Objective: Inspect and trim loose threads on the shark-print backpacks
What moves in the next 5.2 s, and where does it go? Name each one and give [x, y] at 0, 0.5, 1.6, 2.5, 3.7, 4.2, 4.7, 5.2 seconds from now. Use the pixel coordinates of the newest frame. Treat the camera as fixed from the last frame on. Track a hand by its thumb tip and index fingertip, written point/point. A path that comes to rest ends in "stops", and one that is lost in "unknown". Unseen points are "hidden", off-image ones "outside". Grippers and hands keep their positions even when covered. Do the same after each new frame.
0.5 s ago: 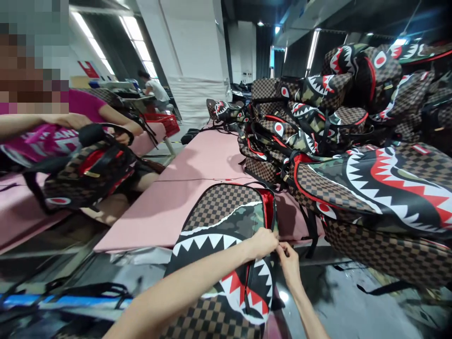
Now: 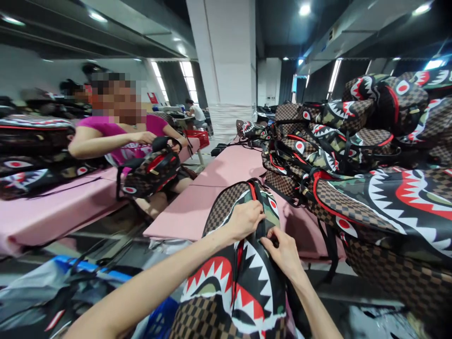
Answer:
checkered camo shark-print backpack: [237, 266] [244, 278] [242, 269] [245, 263] [243, 260] [247, 271] [223, 287] [251, 291]
small black thread snips: hidden [308, 270] [299, 261] hidden [309, 316] [305, 297] hidden hidden
right hand: [262, 241]/[267, 244] [293, 266]/[302, 274] [291, 258]/[296, 266] [279, 309]/[274, 304] [304, 289]/[304, 284] [298, 290]/[298, 285] unknown

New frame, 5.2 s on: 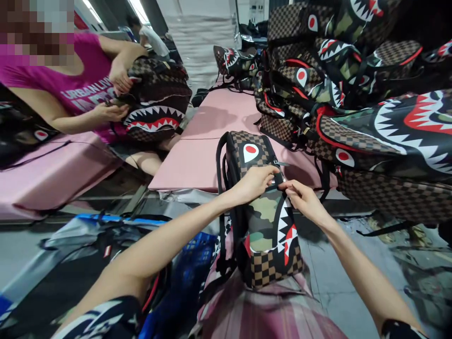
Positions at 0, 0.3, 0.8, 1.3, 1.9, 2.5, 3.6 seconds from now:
checkered camo shark-print backpack: [263, 212] [246, 208] [242, 220] [245, 216] [272, 178] [273, 178] [207, 194]
small black thread snips: hidden hidden hidden hidden hidden [297, 248] [269, 261]
left hand: [273, 177]/[281, 176] [243, 172]/[246, 169] [244, 197]/[245, 165] [252, 196]/[253, 184] [262, 254]/[261, 258] [261, 264]/[263, 264] [231, 283]/[236, 273]
right hand: [287, 189]/[278, 187] [254, 183]/[246, 184] [247, 214]/[244, 214] [260, 226]/[260, 222] [284, 238]/[282, 245] [280, 242]/[288, 247] [254, 262]/[262, 268]

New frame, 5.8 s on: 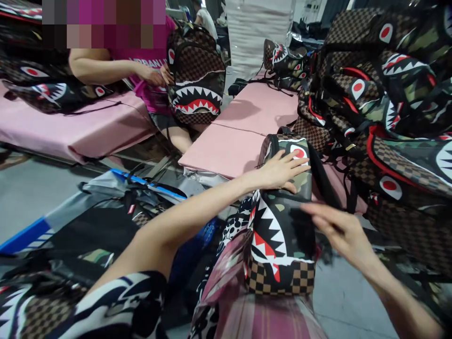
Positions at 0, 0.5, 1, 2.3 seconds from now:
checkered camo shark-print backpack: [282, 217] [283, 211] [288, 215] [282, 204]
left hand: [296, 187]/[310, 167] [291, 192]/[309, 167] [288, 191]/[298, 185] [279, 231]/[268, 229]
right hand: [311, 216]/[299, 206] [289, 212]/[296, 210] [296, 214]/[302, 214] [280, 247]/[277, 249]

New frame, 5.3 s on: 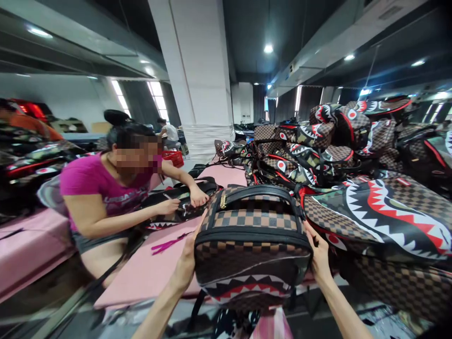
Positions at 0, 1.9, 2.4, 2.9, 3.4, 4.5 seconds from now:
checkered camo shark-print backpack: [253, 250] [250, 261] [243, 263] [243, 262] [238, 259] [259, 259]
small black thread snips: hidden [335, 210] [312, 206] [286, 201] [256, 195] hidden
left hand: [190, 233]/[211, 223] [216, 161]/[219, 152] [218, 194]/[219, 200] [240, 266]/[246, 256] [234, 252]/[223, 235] [293, 262]/[285, 241]
right hand: [304, 231]/[301, 220] [322, 196]/[315, 198] [287, 225]/[285, 209] [230, 209]/[245, 202] [238, 203]/[249, 213] [313, 224]/[308, 225]

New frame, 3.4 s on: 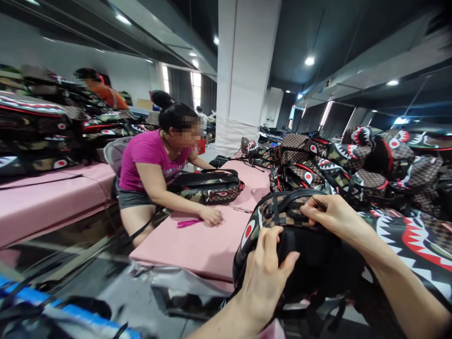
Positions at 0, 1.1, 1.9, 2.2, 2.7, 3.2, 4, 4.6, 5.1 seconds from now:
checkered camo shark-print backpack: [297, 256] [312, 262] [317, 271] [310, 268] [310, 266] [314, 269] [321, 258] [319, 264] [308, 272]
small black thread snips: [319, 203] hidden hidden hidden hidden [343, 208] [407, 252] hidden hidden
left hand: [288, 249]/[284, 230] [352, 276]/[341, 254] [357, 306]/[335, 240] [348, 320]/[333, 254] [288, 208]/[287, 212] [304, 206]/[296, 217] [345, 244]/[331, 247] [310, 252]/[313, 240] [290, 278]/[283, 293]
right hand: [301, 206]/[307, 218] [363, 246]/[356, 245] [331, 218]/[319, 217] [307, 214]/[298, 218] [301, 202]/[311, 214] [331, 216]/[329, 222] [368, 239]/[365, 254] [319, 281]/[321, 297] [329, 308]/[324, 315]

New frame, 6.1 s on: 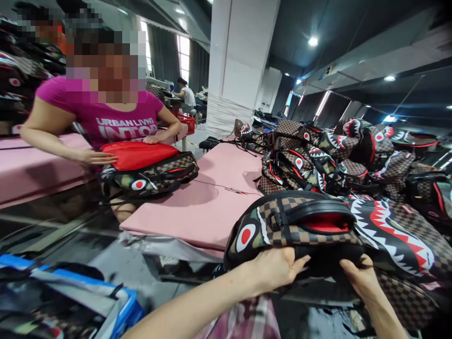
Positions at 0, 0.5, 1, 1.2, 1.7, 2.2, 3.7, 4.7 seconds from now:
checkered camo shark-print backpack: [295, 235] [283, 238] [299, 259] [315, 247] [259, 250] stops
small black thread snips: hidden [359, 248] [372, 256] [325, 249] [282, 243] [278, 242] [287, 273] [283, 263]
left hand: [310, 259]/[297, 261] [296, 243]/[296, 235] [289, 282]/[303, 283] [298, 223]/[311, 228] [255, 233]/[256, 235] [242, 235]/[253, 243] [270, 271]/[270, 270] [278, 258]/[274, 262]
right hand: [337, 259]/[340, 260] [339, 248]/[332, 245] [367, 270]/[351, 274] [381, 238]/[365, 243] [273, 237]/[281, 244] [268, 239]/[276, 247] [285, 278]/[284, 266] [283, 264]/[284, 261]

